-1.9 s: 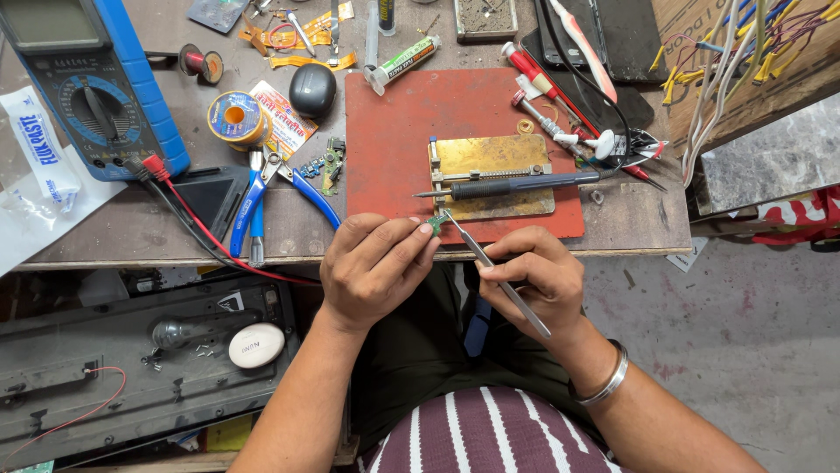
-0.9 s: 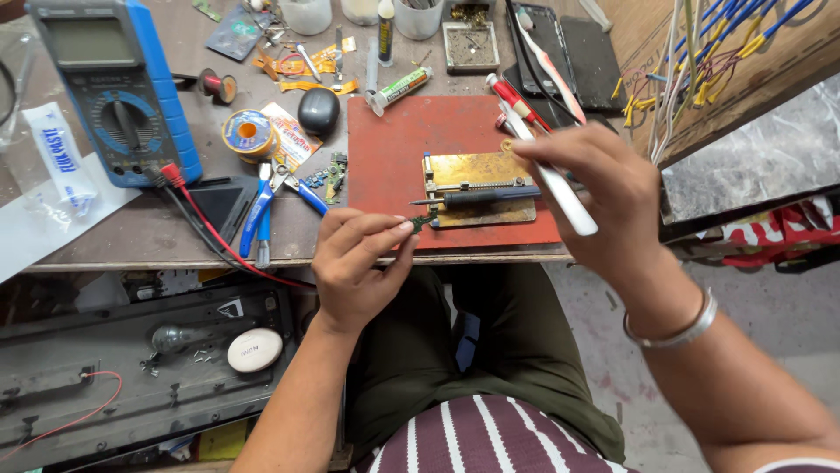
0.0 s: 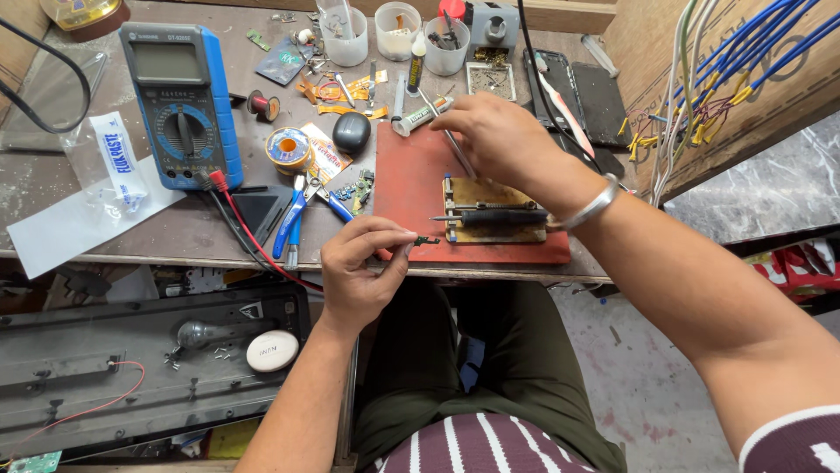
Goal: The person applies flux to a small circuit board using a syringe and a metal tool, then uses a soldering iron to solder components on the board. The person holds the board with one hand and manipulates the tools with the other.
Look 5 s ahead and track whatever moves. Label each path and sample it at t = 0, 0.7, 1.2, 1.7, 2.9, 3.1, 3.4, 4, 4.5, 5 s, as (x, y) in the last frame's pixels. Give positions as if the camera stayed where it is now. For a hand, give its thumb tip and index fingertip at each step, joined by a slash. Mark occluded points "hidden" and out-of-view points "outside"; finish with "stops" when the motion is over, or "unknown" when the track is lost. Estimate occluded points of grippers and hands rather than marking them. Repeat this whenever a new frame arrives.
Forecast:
small green circuit board: (425, 240) (421, 242) (434, 252) hidden (461, 235) stops
metal tweezers: (448, 134) (466, 137) stops
blue-grey soldering iron: (512, 217) (516, 217) (654, 162) (766, 266) (602, 256) (598, 246) (574, 250) stops
left hand: (407, 245)/(410, 236) (403, 248)/(405, 237) (415, 256)/(423, 249) (491, 286)/(506, 280) (448, 226)/(447, 221) (449, 227)/(450, 217) (443, 240)/(453, 223) (443, 243)/(459, 215) stops
right hand: (461, 138)/(438, 125) (537, 228)/(533, 209) (676, 202)/(683, 185) (706, 287)/(778, 246) (584, 245)/(585, 234) (590, 235)/(569, 224) (542, 246)/(557, 233) (547, 237)/(557, 234) (542, 242)/(552, 237) (538, 244)/(551, 237)

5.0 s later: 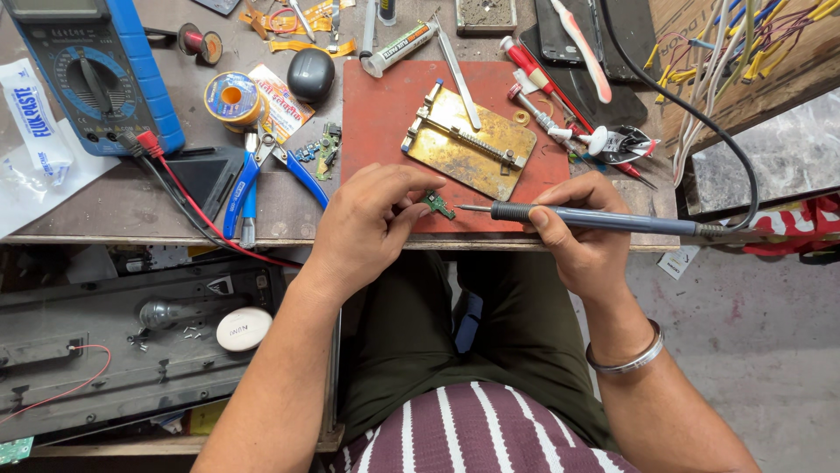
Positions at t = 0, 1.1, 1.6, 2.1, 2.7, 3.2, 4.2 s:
small green circuit board: (437, 204) (429, 197) (428, 207) (427, 209) (427, 208) (427, 208) (421, 214)
left hand: (423, 209)/(438, 180) (417, 209)/(428, 182) (428, 224)/(431, 167) (420, 223)/(421, 159) (421, 222)/(418, 154) (422, 224)/(418, 155) (422, 238)/(424, 156)
right hand: (536, 211)/(553, 203) (550, 201)/(563, 193) (546, 201)/(560, 193) (540, 204)/(554, 196) stops

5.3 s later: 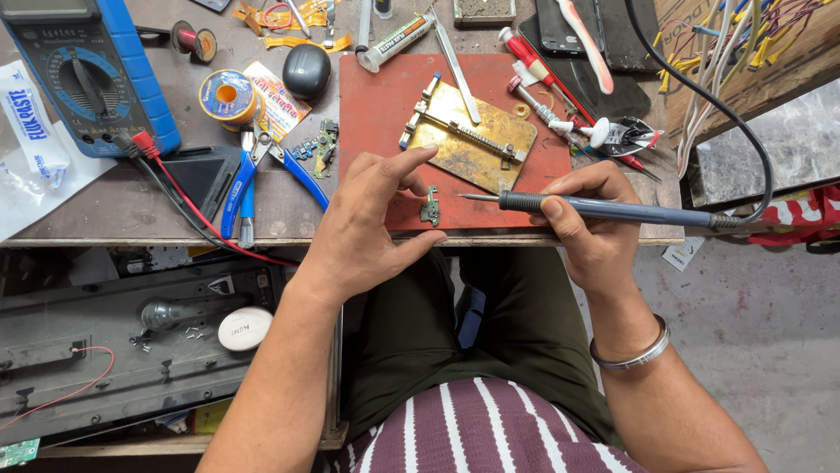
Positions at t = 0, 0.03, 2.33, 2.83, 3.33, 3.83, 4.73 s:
left hand: (436, 237)/(434, 145) (436, 238)/(434, 145) (425, 217)/(431, 156) (422, 221)/(434, 157) (387, 225)/(426, 151) (426, 223)/(431, 153) (427, 220)/(430, 154)

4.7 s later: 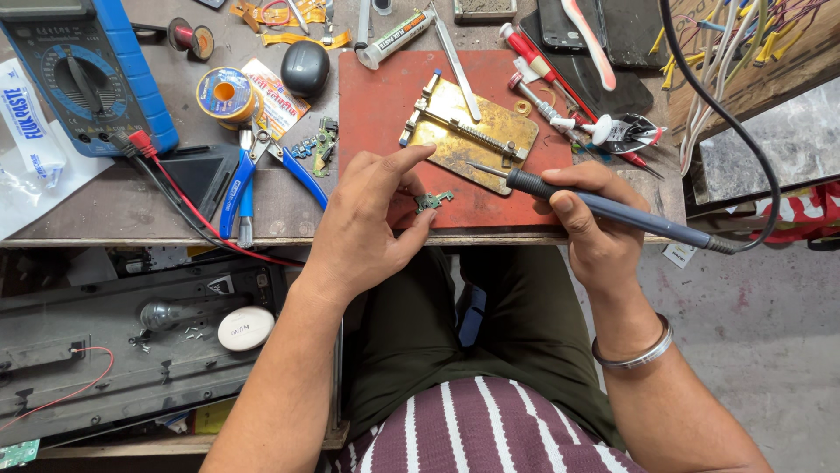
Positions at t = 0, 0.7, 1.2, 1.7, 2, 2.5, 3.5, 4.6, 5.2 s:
left hand: (426, 214)/(429, 145) (428, 213)/(426, 146) (428, 212)/(426, 148) (432, 212)/(427, 154) (420, 191)/(415, 151) (427, 198)/(422, 157) (423, 195)/(436, 173) (424, 202)/(440, 173) (422, 197)/(418, 193)
right hand: (553, 198)/(553, 181) (535, 208)/(555, 188) (528, 210)/(548, 190) (522, 210)/(543, 193) (541, 202)/(561, 182) (540, 203)/(559, 183) (525, 210)/(542, 191) (518, 209)/(533, 198) (535, 203)/(553, 189)

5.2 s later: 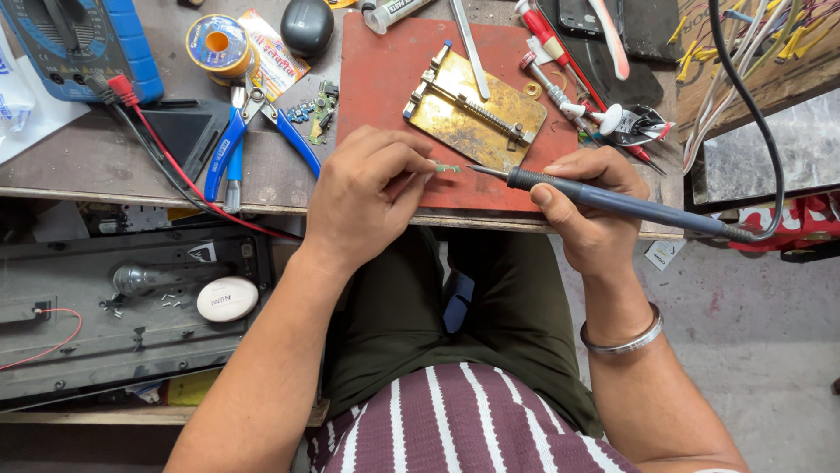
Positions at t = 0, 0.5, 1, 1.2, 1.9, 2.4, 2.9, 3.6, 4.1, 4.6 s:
blue-grey soldering iron: (601, 198) (595, 204) (588, 208) (587, 207) (568, 240) stops
left hand: (426, 172)/(422, 167) (437, 180)/(428, 175) (434, 186)/(422, 181) (438, 196)/(426, 187) stops
right hand: (539, 189)/(558, 176) (532, 190)/(548, 173) (521, 192)/(533, 173) (519, 192)/(531, 171) (494, 213)/(513, 198) (493, 210)/(511, 194) stops

